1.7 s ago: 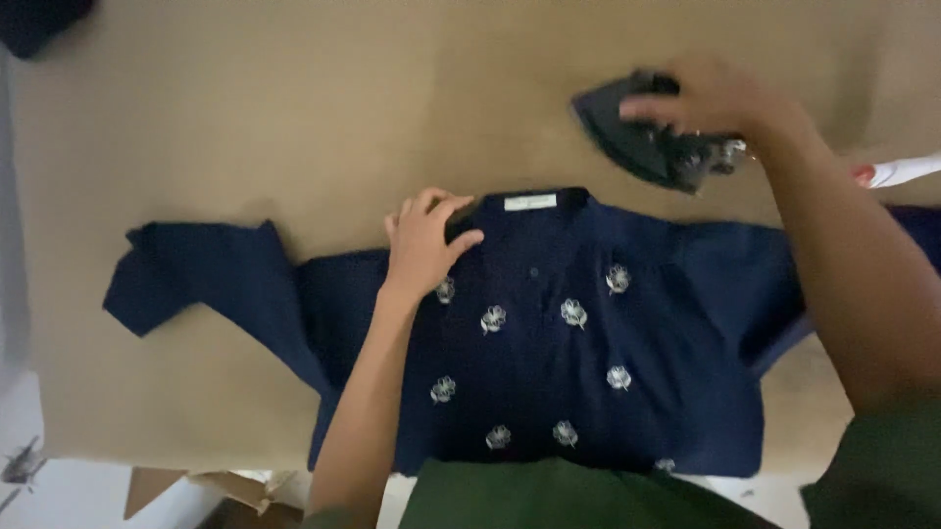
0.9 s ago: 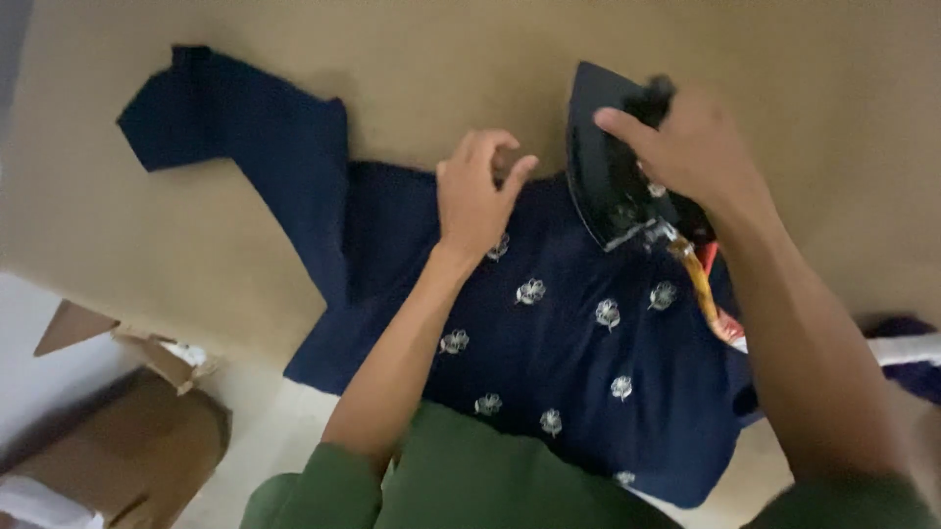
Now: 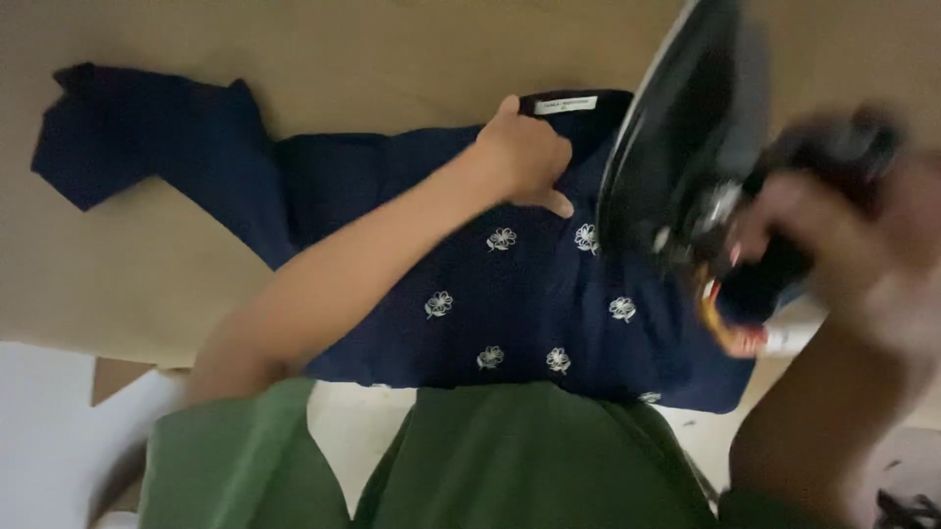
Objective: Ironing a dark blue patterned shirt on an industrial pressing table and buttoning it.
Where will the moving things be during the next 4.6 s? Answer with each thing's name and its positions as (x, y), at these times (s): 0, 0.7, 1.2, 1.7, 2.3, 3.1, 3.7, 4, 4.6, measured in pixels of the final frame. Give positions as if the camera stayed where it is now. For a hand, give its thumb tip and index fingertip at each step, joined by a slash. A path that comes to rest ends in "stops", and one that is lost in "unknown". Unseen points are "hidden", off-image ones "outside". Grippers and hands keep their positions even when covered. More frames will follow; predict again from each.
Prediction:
navy shirt with white flowers: (529, 320) (494, 329) (500, 319) (504, 324) (494, 329) (536, 351) (554, 314) (623, 371) (560, 321)
black steam iron with hose: (698, 162) (552, 296) (579, 313) (476, 205) (453, 322) (478, 321) (664, 368) (745, 351) (819, 351)
left hand: (578, 216)/(556, 174) (566, 179)/(542, 164) (494, 129)/(466, 93) (445, 119)/(419, 108) (275, 249)/(275, 260) (289, 342)/(290, 334) (836, 251)/(822, 247) (889, 276)/(875, 257) (711, 147)/(672, 132)
right hand: (740, 185)/(750, 236) (532, 293)/(568, 288) (548, 325)/(574, 300) (370, 227)/(420, 212) (350, 404)/(389, 360) (437, 404)/(467, 348) (686, 397)/(712, 394) (802, 388)/(809, 388) (903, 371)/(901, 382)

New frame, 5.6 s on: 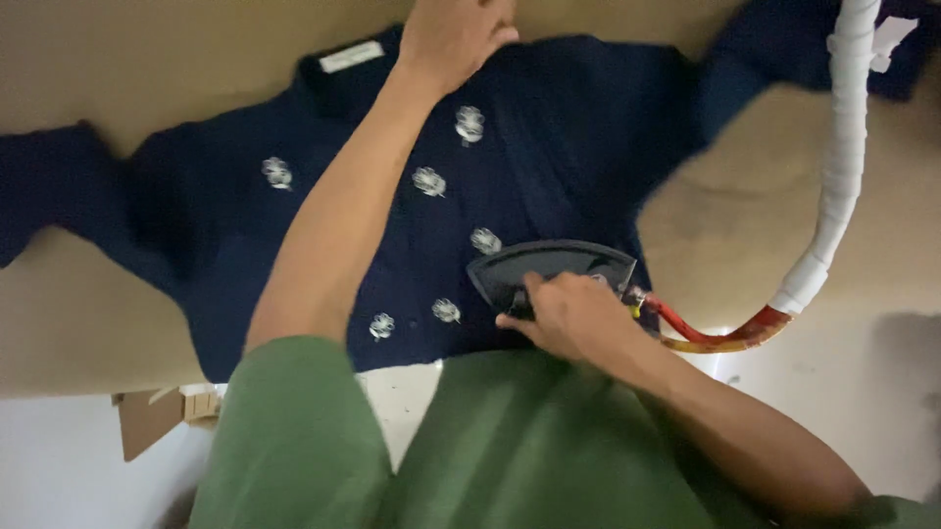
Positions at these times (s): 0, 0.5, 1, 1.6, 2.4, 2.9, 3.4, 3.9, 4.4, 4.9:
navy shirt with white flowers: (419, 264) (414, 272) (412, 269) (425, 327) (430, 332) (437, 385) (445, 388) (448, 357) (432, 378) (430, 378)
black steam iron with hose: (559, 287) (671, 279) (783, 380) (783, 380) (783, 380) (783, 380) (783, 380) (783, 380) (739, 375) (646, 224)
left hand: (525, 31)/(502, 22) (680, 136)/(666, 130) (235, 119)/(188, 109) (216, 120)/(213, 128) (556, 459)/(555, 422) (604, 457)/(601, 433) (650, 225)/(632, 211) (638, 140)/(628, 130) (703, 489)/(694, 449) (719, 520)/(710, 461)
right hand: (502, 320)/(541, 293) (662, 279)/(701, 281) (594, 81)/(638, 10) (532, 40)/(562, 16) (763, 279)/(784, 267) (634, 442)/(675, 422) (675, 452)/(678, 436) (673, 458)/(688, 473) (736, 436)/(768, 391) (609, 250)/(643, 210)

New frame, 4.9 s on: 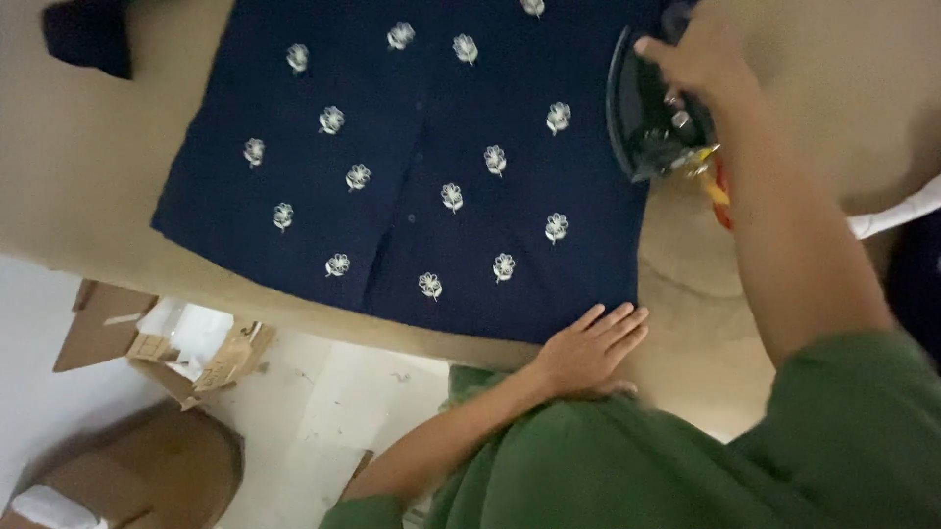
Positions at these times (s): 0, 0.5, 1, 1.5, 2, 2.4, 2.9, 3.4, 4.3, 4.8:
navy shirt with white flowers: (419, 103) (418, 95) (402, 142) (400, 194) (418, 143) (402, 109) (418, 91) (409, 80) stops
black steam iron with hose: (659, 106) (592, 276) (519, 277) (455, 306) (695, 341) (760, 309) (745, 308) stops
left hand: (634, 392)/(645, 327) (457, 282)/(431, 241) (400, 312)/(388, 290) (352, 303)/(291, 293) (400, 305)/(376, 278) (395, 243)/(380, 224) (399, 172)/(397, 172) (403, 162)/(405, 168) (413, 168)/(412, 166) (410, 169)/(412, 163)
right hand: (641, 43)/(678, 31) (556, 241)/(599, 225) (464, 301)/(497, 272) (387, 348)/(409, 310) (667, 360)/(712, 362) (705, 261)/(741, 259) (424, 179)/(428, 168) (418, 173)/(420, 169) stops

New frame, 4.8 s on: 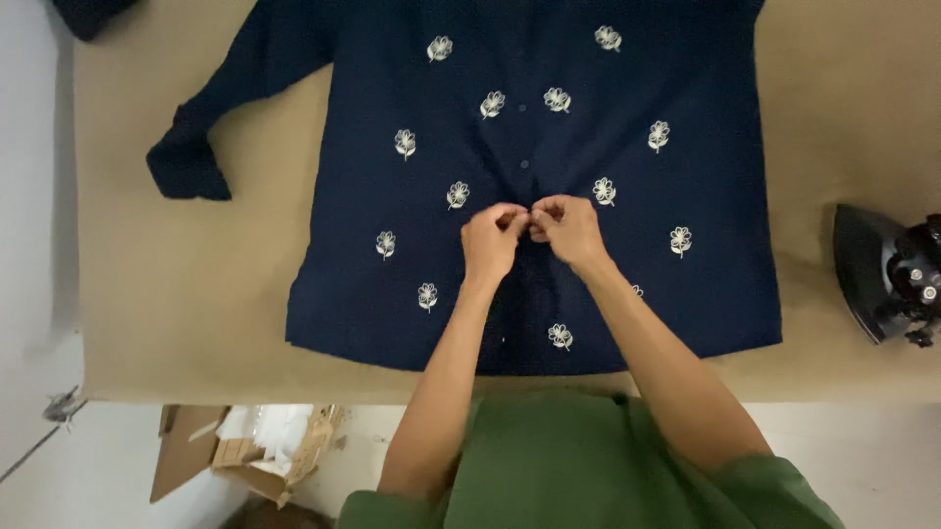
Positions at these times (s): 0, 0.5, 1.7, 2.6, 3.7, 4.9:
navy shirt with white flowers: (525, 135) (527, 135) (528, 144) (525, 150) stops
left hand: (527, 217)/(527, 212) (529, 215)/(527, 208) (520, 273)/(513, 268) (517, 270)/(516, 271) (521, 271)/(523, 270) (524, 268)/(526, 265)
right hand: (535, 214)/(533, 210) (535, 209)/(548, 198) (529, 275)/(531, 267) (528, 274)/(528, 272) (532, 272)/(533, 267) (541, 265)/(558, 244)

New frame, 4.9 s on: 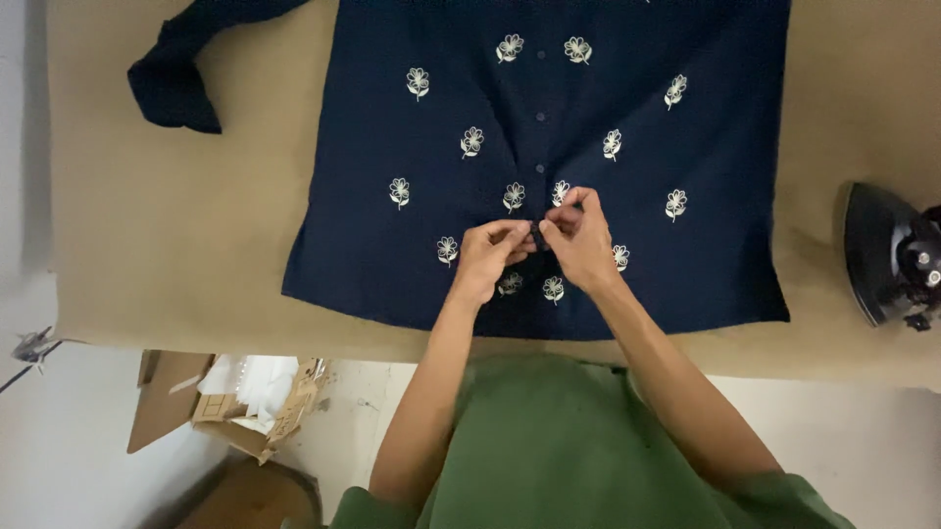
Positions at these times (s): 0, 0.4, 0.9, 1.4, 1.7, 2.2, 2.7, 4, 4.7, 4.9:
black steam iron with hose: (895, 257) (895, 257) (895, 257) (895, 257) (895, 257) (895, 257) (895, 257) (812, 261) (510, 317) (438, 310)
left hand: (529, 227)/(530, 224) (528, 289)/(514, 257) (543, 237)/(541, 228) (568, 110)/(567, 60) (602, 246)/(603, 201) (655, 341)/(655, 294) (651, 336)/(640, 295) (408, 294)/(366, 311) (312, 282)/(273, 299) (307, 286)/(282, 295)
right hand: (546, 225)/(566, 203) (545, 260)/(552, 238) (523, 328)/(526, 319) (526, 341)/(530, 342) (733, 271)/(807, 263) (755, 297)/(772, 290) (740, 315)/(764, 309) (786, 255)/(804, 268) (462, 346)/(485, 298) (380, 328)/(409, 283)

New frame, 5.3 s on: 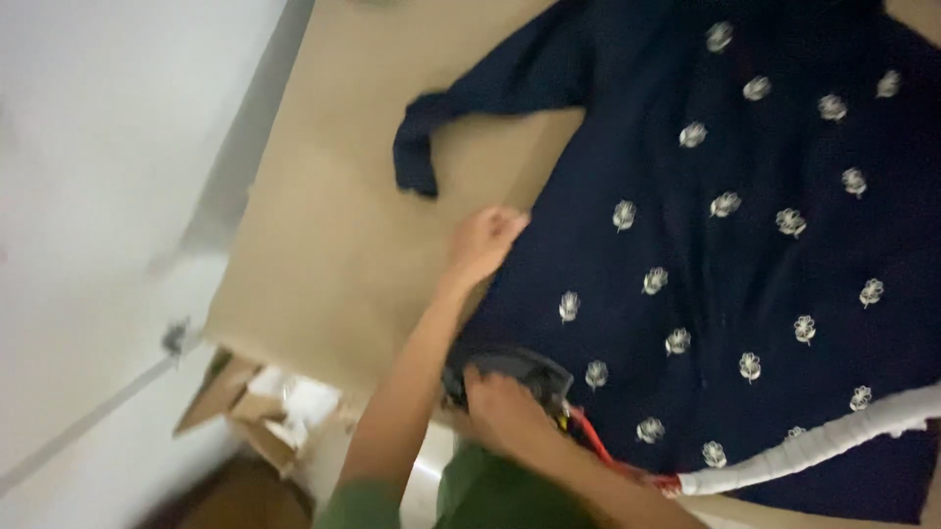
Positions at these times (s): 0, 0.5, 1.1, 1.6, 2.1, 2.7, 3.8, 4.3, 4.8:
navy shirt with white flowers: (743, 242) (739, 252) (738, 245) (766, 254) (747, 247) (758, 250) (723, 256) (730, 260) (738, 265)
black steam iron with hose: (507, 389) (499, 396) (538, 181) (488, 372) (613, 383) (587, 356) (744, 265) (703, 423) (696, 488)
left hand: (519, 212)/(513, 218) (565, 40)/(539, 4) (457, 370)/(457, 373) (479, 216)/(463, 244) (552, 119)/(540, 121) (518, 246)/(505, 223) (779, 148)/(795, 105) unknown
right hand: (441, 410)/(474, 387) (466, 426)/(469, 395) (507, 147)/(543, 148) (430, 387)/(460, 376) (596, 346)/(620, 363) (531, 353)/(556, 349) (744, 216)/(763, 244) (679, 387)/(692, 414) (681, 445)/(694, 464)

